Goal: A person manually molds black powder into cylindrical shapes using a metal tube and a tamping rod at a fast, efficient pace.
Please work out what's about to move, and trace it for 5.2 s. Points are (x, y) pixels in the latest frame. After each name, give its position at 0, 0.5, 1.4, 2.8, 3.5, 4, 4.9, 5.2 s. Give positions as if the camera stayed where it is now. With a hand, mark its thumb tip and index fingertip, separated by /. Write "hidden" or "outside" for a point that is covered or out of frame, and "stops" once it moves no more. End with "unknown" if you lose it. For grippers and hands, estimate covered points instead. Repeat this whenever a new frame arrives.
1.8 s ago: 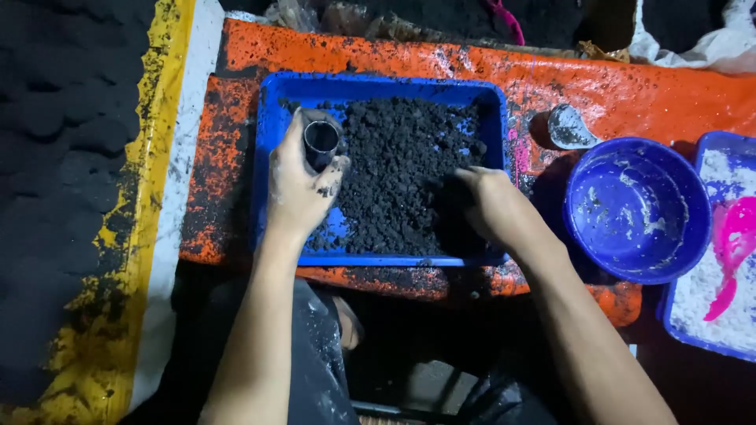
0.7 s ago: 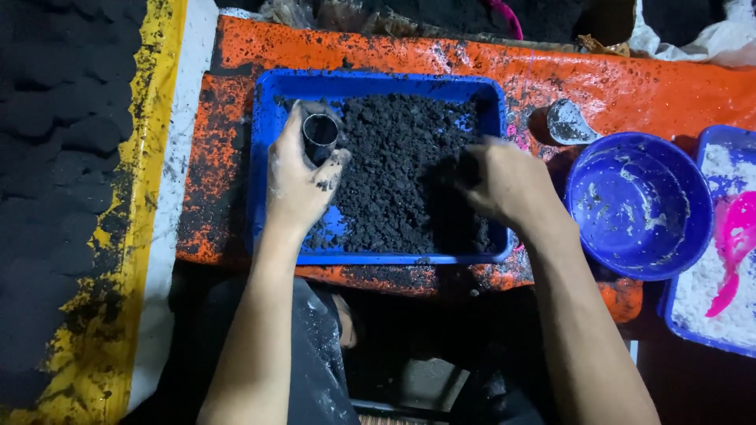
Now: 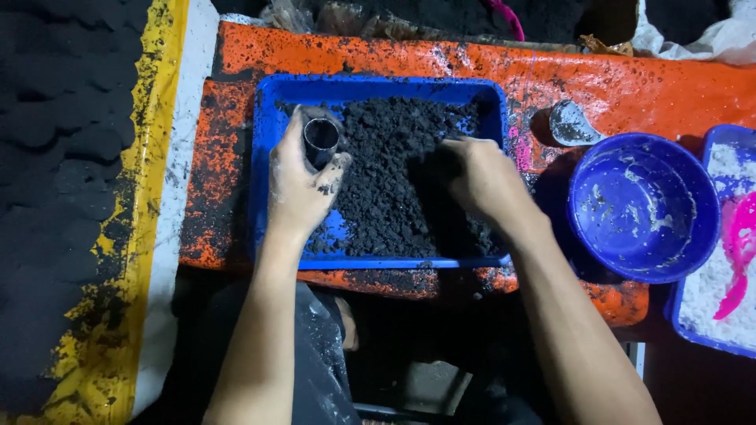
metal tube mold: (320, 141) (328, 143) (329, 135) (325, 138) (396, 150) (391, 149) (385, 160) (381, 157)
left hand: (342, 148)/(334, 125) (352, 156)/(345, 124) (353, 149)/(334, 107) (341, 153)/(333, 124) (400, 174)/(377, 127) (398, 182)/(383, 121) (402, 179)/(380, 142) (404, 176)/(391, 140)
right hand: (457, 181)/(439, 155) (471, 231)/(474, 227) (529, 231)/(516, 205) (372, 198)/(377, 158) (449, 57)/(425, 71) (393, 106)/(388, 88) (425, 232)/(407, 169) (415, 186)/(397, 160)

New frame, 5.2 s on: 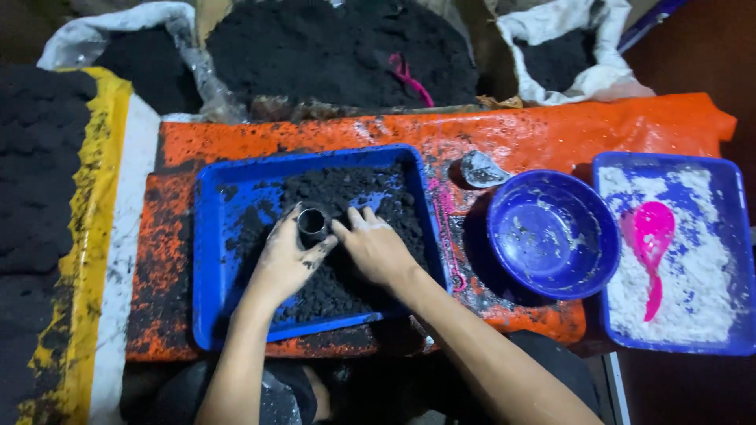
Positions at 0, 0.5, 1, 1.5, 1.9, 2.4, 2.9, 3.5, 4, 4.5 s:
left hand: (333, 241)/(319, 210) (334, 244)/(309, 212) (322, 253)/(313, 209) (323, 251)/(306, 212) (330, 247)/(308, 211) (316, 258)/(311, 235) (321, 258)/(305, 216) (315, 258)/(309, 217) (320, 254)/(306, 216) (321, 254)/(301, 212)
right hand: (354, 245)/(334, 224) (358, 170)/(357, 165) (312, 169)/(299, 182) (356, 279)/(329, 207) (362, 236)/(358, 212) (313, 178)/(304, 167) (387, 261)/(364, 237) (323, 203)/(317, 192) (334, 173)/(338, 165) (398, 236)/(385, 201)

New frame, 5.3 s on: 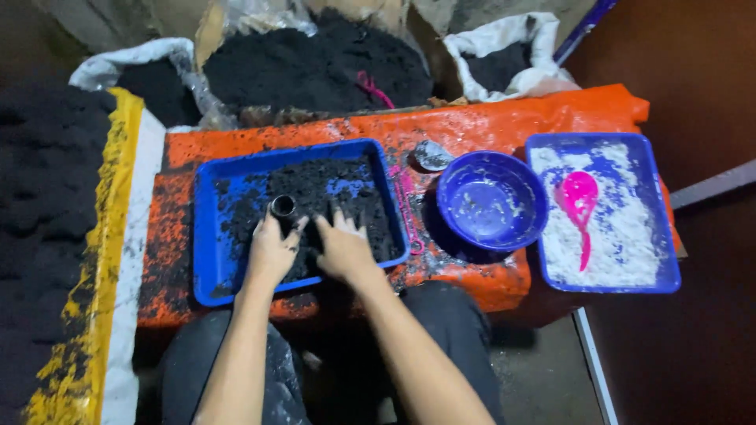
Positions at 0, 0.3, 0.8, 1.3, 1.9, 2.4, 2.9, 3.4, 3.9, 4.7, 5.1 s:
metal tube mold: (283, 211) (282, 210) (281, 211) (280, 213) (262, 224) (263, 222) (269, 220) (272, 223) (282, 228) (281, 227) (274, 223)
left hand: (299, 229)/(282, 203) (302, 223)/(289, 214) (295, 223)/(286, 213) (296, 230)/(283, 216) (287, 240)/(273, 228) (289, 240)/(277, 227) (294, 240)/(282, 224) (296, 243)/(284, 225) (306, 254)/(297, 229) (300, 250)/(296, 231) (282, 246)/(284, 230)
right hand: (315, 258)/(315, 215) (304, 256)/(315, 213) (294, 253)/(308, 221) (323, 257)/(314, 223) (356, 252)/(347, 226) (393, 285)/(373, 260) (376, 288)/(353, 243) (367, 289)/(345, 244) (380, 291)/(352, 264) (300, 261)/(303, 205) (299, 249)/(295, 207)

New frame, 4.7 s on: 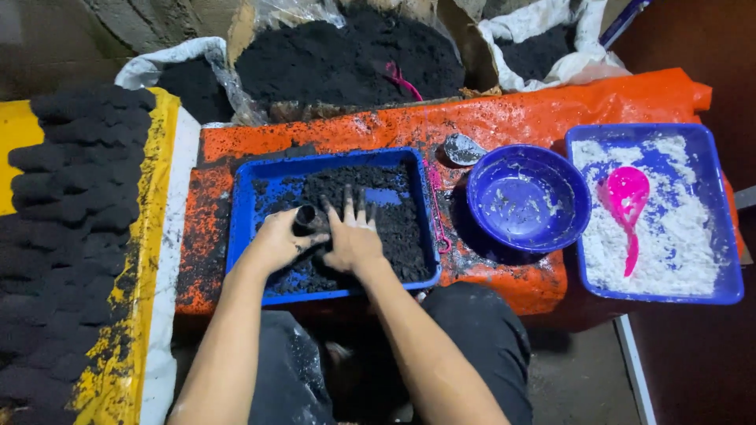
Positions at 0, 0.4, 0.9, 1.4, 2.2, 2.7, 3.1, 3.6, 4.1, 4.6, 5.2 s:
metal tube mold: (305, 220) (299, 216) (325, 219) (315, 217) (304, 216) (309, 218) (311, 219) (314, 200) (308, 185) (316, 175) (366, 194)
left hand: (323, 243)/(320, 224) (306, 238)/(308, 222) (313, 236)/(320, 212) (306, 237)/(314, 211) (289, 237)/(299, 223) (297, 237)/(303, 222) (293, 236)/(302, 220) (298, 227)/(293, 194) (284, 183)/(292, 189) (305, 207)/(290, 168) (335, 225)/(316, 196)
right hand: (323, 254)/(327, 198) (323, 241)/(320, 200) (334, 233)/(321, 189) (319, 247)/(322, 227) (310, 225)/(303, 194) (312, 220)/(310, 190) (321, 246)/(333, 233) (323, 223)/(327, 220) (322, 212)/(315, 211) (310, 197)/(314, 187) (363, 203)/(374, 176)

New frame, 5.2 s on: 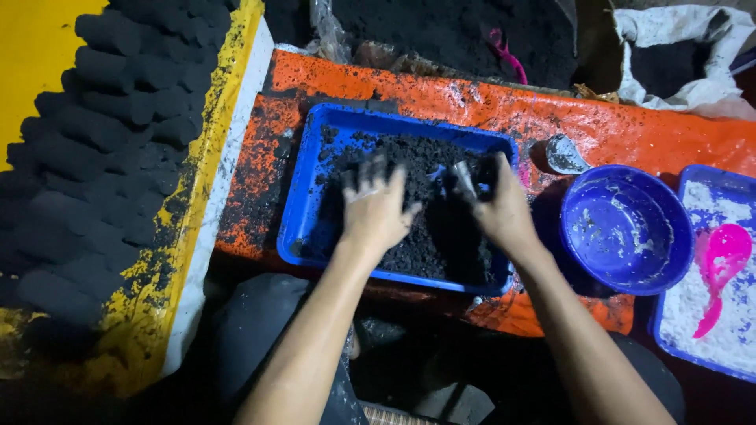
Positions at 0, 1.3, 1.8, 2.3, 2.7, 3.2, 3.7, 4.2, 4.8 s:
metal tube mold: (465, 182) (379, 132) (374, 131) (376, 125) (334, 102) (349, 131) (419, 170) (411, 174) (417, 188)
dark tamping rod: hidden hidden hidden (363, 84) (363, 84) (363, 79) (488, 93) (438, 137) (426, 155)
left hand: (420, 208)/(403, 168) (398, 151)/(371, 126) (392, 152)/(366, 116) (390, 139)/(359, 106) (358, 115)/(335, 101) (353, 146)/(343, 115) (437, 181)/(428, 175) (424, 187)/(425, 179) (434, 197)/(422, 196)
right hand: (460, 191)/(481, 164) (433, 221)/(432, 180) (426, 188)/(433, 161) (504, 77)/(502, 76) (445, 102)/(446, 77) (401, 93)/(406, 95) (537, 101)/(519, 80) (515, 161)/(497, 157) (465, 162)/(488, 173)

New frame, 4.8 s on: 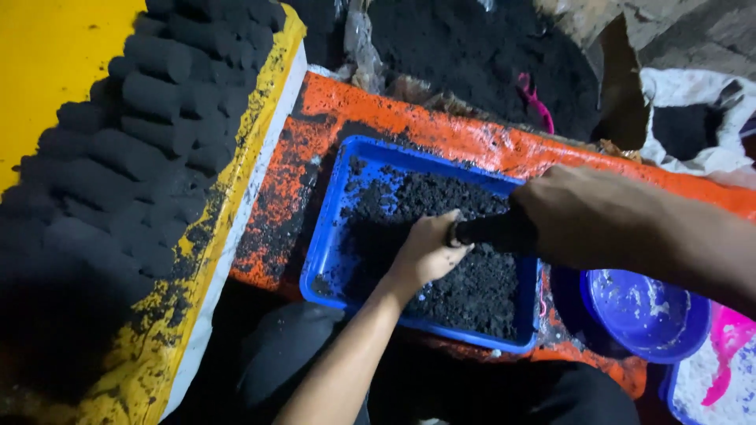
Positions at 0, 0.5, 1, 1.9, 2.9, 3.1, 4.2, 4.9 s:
metal tube mold: (452, 235) (454, 238) (452, 234) (474, 243) (476, 230) (484, 231) (488, 233) (494, 227)
dark tamping rod: (502, 230) (458, 233) (450, 236) (537, 258) (501, 289) (501, 285) (493, 283) (505, 282)
left hand: (469, 245)/(458, 244) (461, 249)/(456, 244) (456, 242)/(451, 242) (491, 256)/(444, 195) (476, 213)/(468, 183) (491, 220)/(471, 179) (512, 216)/(510, 181) (519, 212)/(508, 181)
right hand: (521, 226)/(545, 240) (479, 241)/(481, 233) (478, 242)/(488, 236) (531, 255)/(543, 277) (461, 292)/(476, 261) (462, 287)/(477, 253) (460, 292)/(471, 258) (465, 284)/(468, 259)

